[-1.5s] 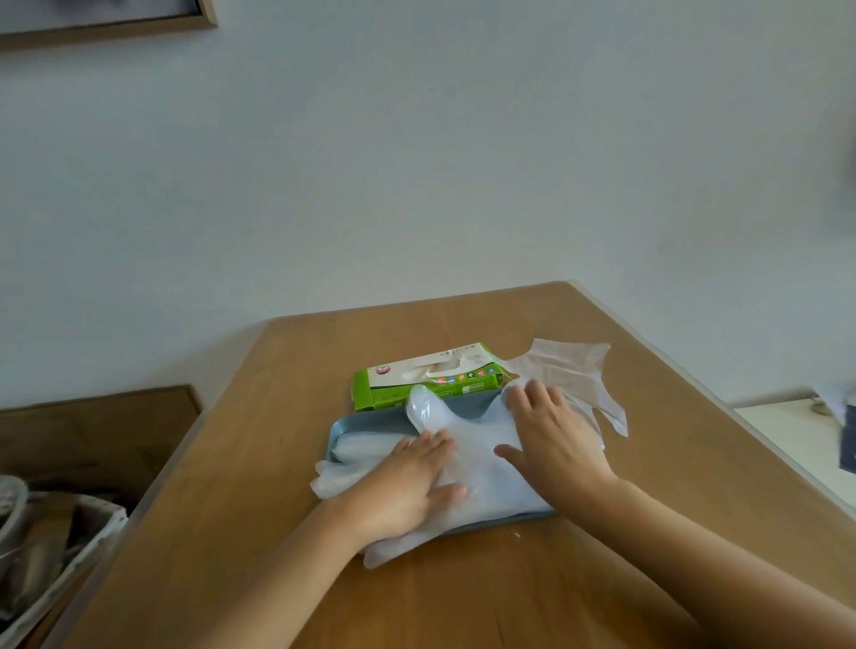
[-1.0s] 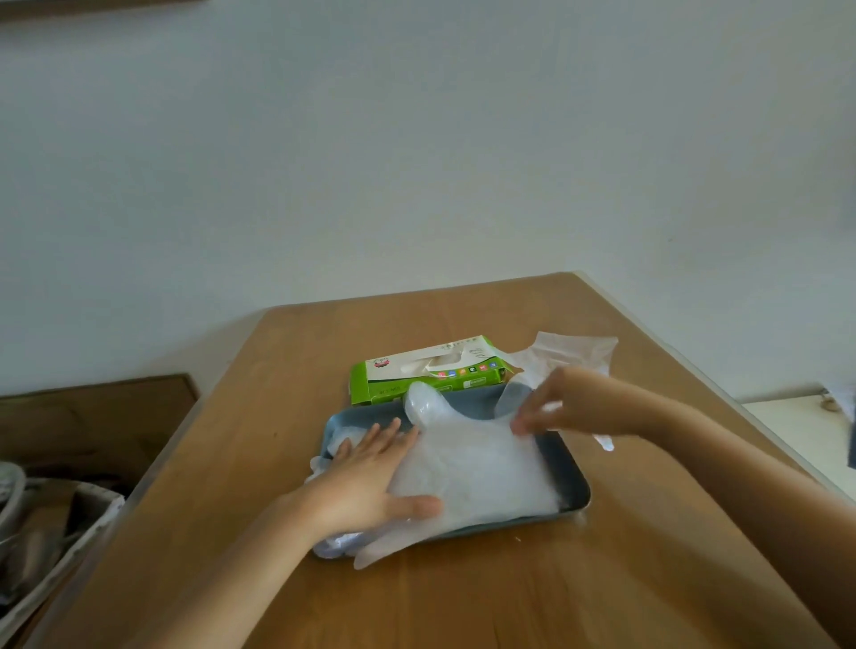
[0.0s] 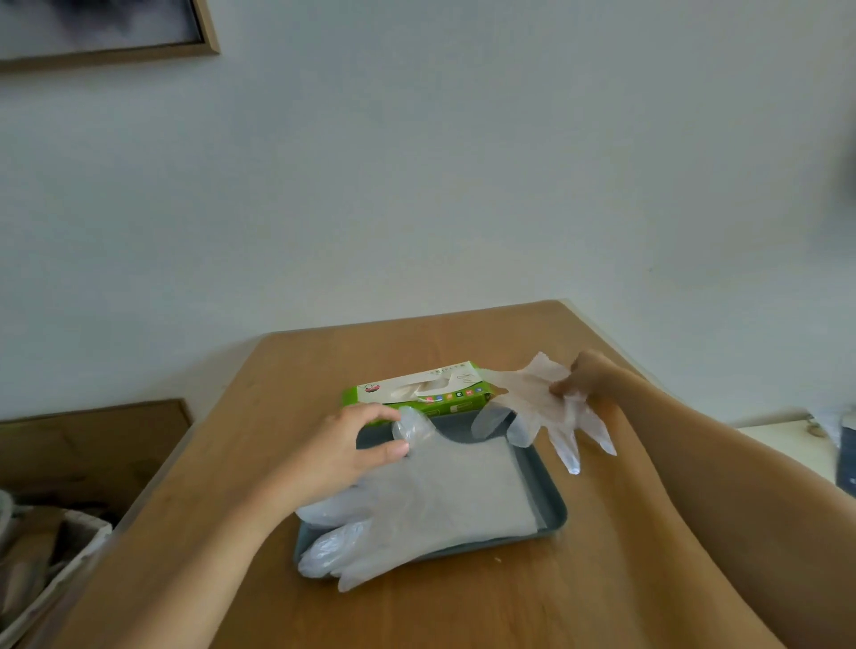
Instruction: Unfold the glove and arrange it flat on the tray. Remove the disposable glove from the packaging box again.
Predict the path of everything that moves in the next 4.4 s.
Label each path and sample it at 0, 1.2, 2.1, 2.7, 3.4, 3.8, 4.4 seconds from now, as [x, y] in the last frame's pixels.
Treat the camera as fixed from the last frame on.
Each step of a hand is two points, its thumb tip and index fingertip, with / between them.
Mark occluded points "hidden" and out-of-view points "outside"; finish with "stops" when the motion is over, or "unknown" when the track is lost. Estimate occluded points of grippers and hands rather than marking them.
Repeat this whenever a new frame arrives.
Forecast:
clear plastic disposable glove: [546, 404] [421, 416] [428, 492] [434, 489] [452, 498] [446, 490] [430, 498]
left hand: [413, 444]/[412, 414] [368, 431]/[366, 446] [446, 436]/[421, 390] [393, 525]/[413, 485] [447, 459]/[443, 415] [445, 500]/[422, 451] [367, 529]/[372, 463]
right hand: [550, 389]/[570, 389] [461, 406]/[476, 430] [465, 461]/[453, 467] [469, 472]/[494, 490] [482, 481]/[497, 480] [477, 453]/[506, 461] [485, 485]/[461, 455]

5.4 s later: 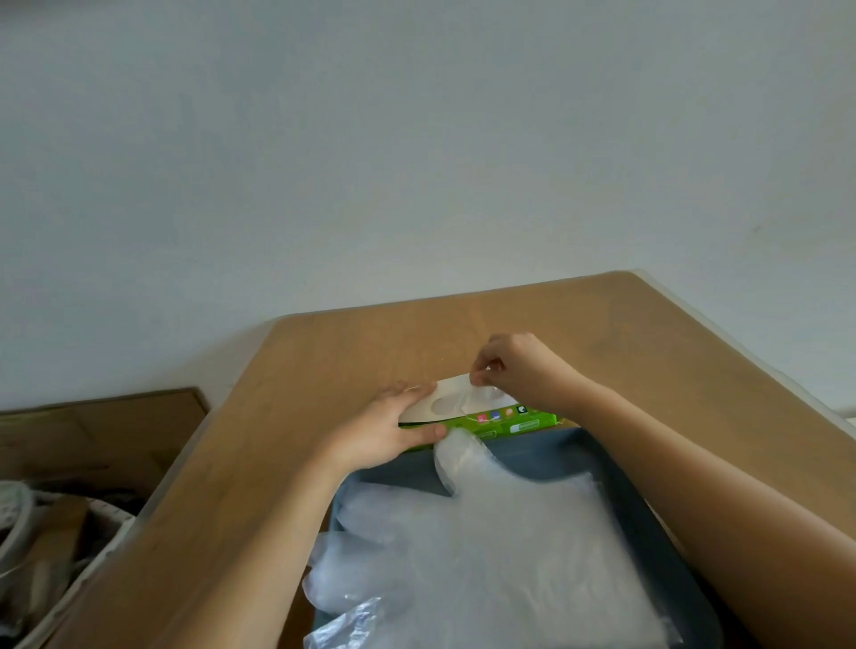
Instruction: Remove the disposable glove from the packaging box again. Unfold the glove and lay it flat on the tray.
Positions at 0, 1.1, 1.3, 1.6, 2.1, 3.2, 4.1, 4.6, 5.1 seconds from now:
clear plastic disposable glove: [475, 395] [469, 387] [488, 335] [501, 331] [506, 352] [609, 295] [417, 443] [524, 529] [532, 525]
clear plastic disposable glove: hidden hidden hidden hidden hidden [492, 383] [493, 401] [495, 422] [495, 422]
left hand: [446, 427]/[434, 380] [444, 429]/[426, 378] [448, 429]/[428, 379] [444, 429]/[426, 378] [534, 338]/[510, 330] [493, 410]/[482, 385] [381, 351]/[301, 382] [498, 643]/outside [571, 627]/[574, 604]
right hand: [476, 373]/[473, 375] [480, 368]/[476, 371] [528, 332]/[523, 337] [519, 297]/[515, 327] [497, 323]/[536, 336] [653, 153]/[650, 210] [465, 376]/[459, 367] [521, 454]/[545, 466] [505, 488]/[548, 494]

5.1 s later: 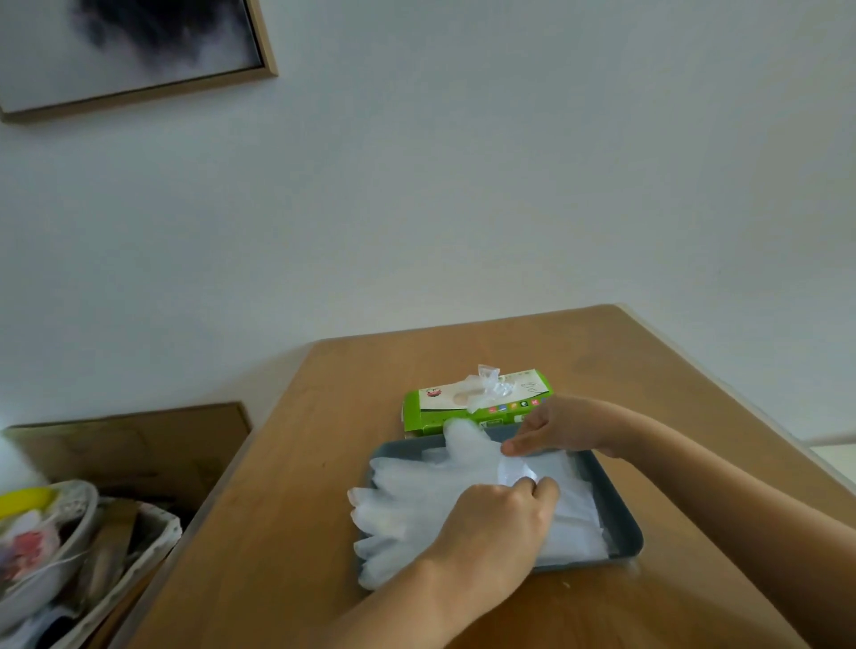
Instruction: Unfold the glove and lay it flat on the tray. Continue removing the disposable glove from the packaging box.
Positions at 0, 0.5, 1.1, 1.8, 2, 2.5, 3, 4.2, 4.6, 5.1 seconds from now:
clear plastic disposable glove: [515, 475] [527, 514] [480, 494] [464, 449] [470, 488] [472, 515] [487, 510] [474, 518] stops
clear plastic disposable glove: [487, 385] [487, 385] [487, 385] [487, 385] [487, 385] [487, 385] [487, 385] [495, 334] [530, 372] [524, 409]
left hand: [540, 542]/[541, 523] [504, 479]/[490, 493] [446, 451]/[447, 391] [419, 460]/[408, 468] [413, 534]/[407, 536] [457, 434]/[464, 447] [503, 520]/[489, 467] [455, 406]/[456, 410] [494, 330]/[519, 359] [469, 374]/[470, 390]
right hand: [496, 450]/[529, 459] [491, 479]/[499, 458] [475, 423]/[441, 411] [520, 448]/[518, 448] [530, 506]/[521, 512] [527, 513]/[522, 527] [513, 516]/[488, 477] [496, 275]/[494, 288] [496, 293]/[502, 308] [529, 326]/[549, 326]

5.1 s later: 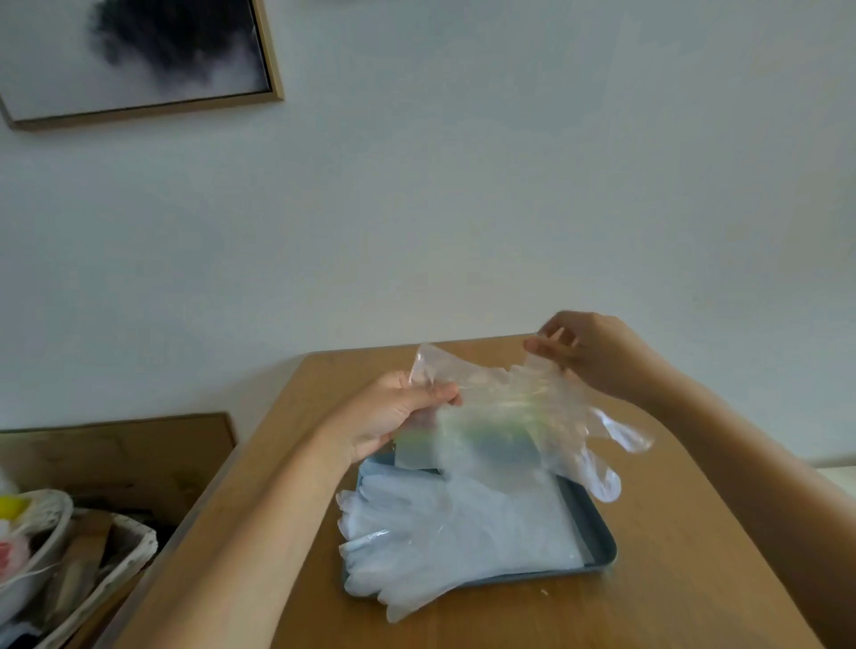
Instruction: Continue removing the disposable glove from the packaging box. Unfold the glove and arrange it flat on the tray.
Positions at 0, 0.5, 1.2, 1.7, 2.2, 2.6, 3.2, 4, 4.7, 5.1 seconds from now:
clear plastic disposable glove: [508, 422] [495, 431] [416, 494] [457, 520] [452, 525] [473, 521] [462, 524] stops
left hand: [458, 388]/[458, 404] [468, 409]/[469, 399] [406, 451]/[400, 453] [421, 492]/[408, 485] [411, 495]/[398, 490] [480, 517]/[469, 463] [460, 557]/[432, 478] [425, 440]/[413, 428] [441, 430]/[432, 402] [441, 431]/[433, 404]
right hand: [515, 345]/[533, 346] [459, 371]/[470, 375] [468, 420]/[474, 438] [516, 454]/[517, 463] [472, 476]/[496, 475] [479, 474]/[451, 436] [508, 564]/[469, 479] [472, 406]/[464, 411] [468, 418]/[466, 419] [476, 411]/[474, 414]

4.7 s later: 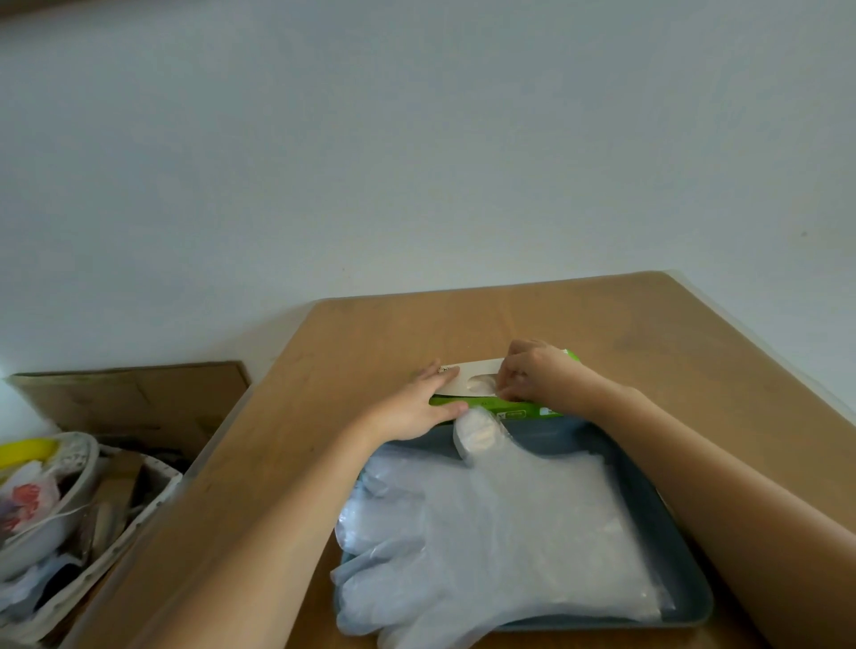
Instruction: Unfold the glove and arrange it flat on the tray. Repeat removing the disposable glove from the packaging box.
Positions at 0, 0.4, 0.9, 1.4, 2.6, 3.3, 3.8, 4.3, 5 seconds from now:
clear plastic disposable glove: [487, 384] [494, 382] [491, 384] [510, 344] [599, 294] [568, 376] [447, 401] [484, 517] [509, 528]
left hand: [466, 403]/[456, 365] [466, 404]/[457, 368] [467, 404]/[461, 368] [468, 403]/[461, 367] [503, 328]/[488, 331] [536, 343]/[534, 348] [337, 442]/[360, 414] [449, 473]/[436, 474] [532, 565]/[513, 468]
right hand: [501, 387]/[498, 387] [510, 379]/[508, 383] [493, 393]/[483, 378] [545, 325]/[538, 337] [625, 176]/[602, 197] [620, 347]/[586, 287] [540, 374]/[540, 416] [584, 486]/[604, 514] [529, 529]/[518, 442]

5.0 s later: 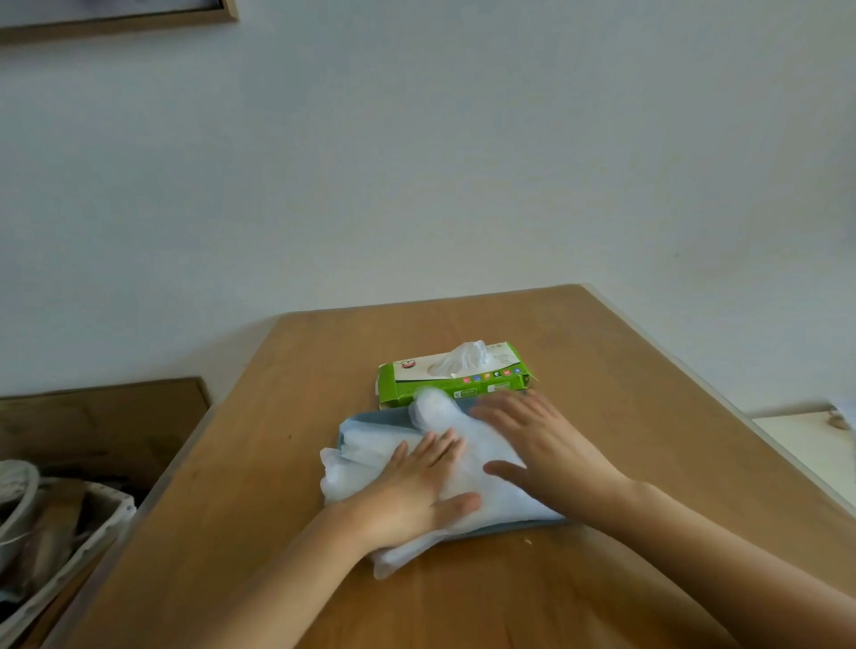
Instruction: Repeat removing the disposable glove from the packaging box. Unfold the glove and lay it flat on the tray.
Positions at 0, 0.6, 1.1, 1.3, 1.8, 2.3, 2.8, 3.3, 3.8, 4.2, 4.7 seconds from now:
clear plastic disposable glove: [464, 359] [464, 359] [458, 361] [470, 331] [509, 293] [515, 334] [444, 387] [445, 419] [437, 473] [458, 472] [452, 474]
left hand: [479, 498]/[463, 434] [407, 465]/[405, 415] [443, 392]/[428, 359] [444, 390]/[430, 357] [456, 371]/[438, 358] [493, 321]/[483, 330] [455, 329]/[452, 329] [411, 392]/[400, 402] [368, 425]/[355, 420] [474, 482]/[459, 422] [455, 517]/[421, 425]
right hand: [475, 467]/[465, 406] [492, 409]/[477, 388] [457, 350]/[455, 353] [474, 312]/[477, 319] [533, 243]/[527, 240] [533, 268]/[510, 279] [489, 312]/[491, 316] [504, 343]/[503, 362] [494, 421]/[496, 426] [494, 419]/[498, 414] [499, 508]/[471, 434]

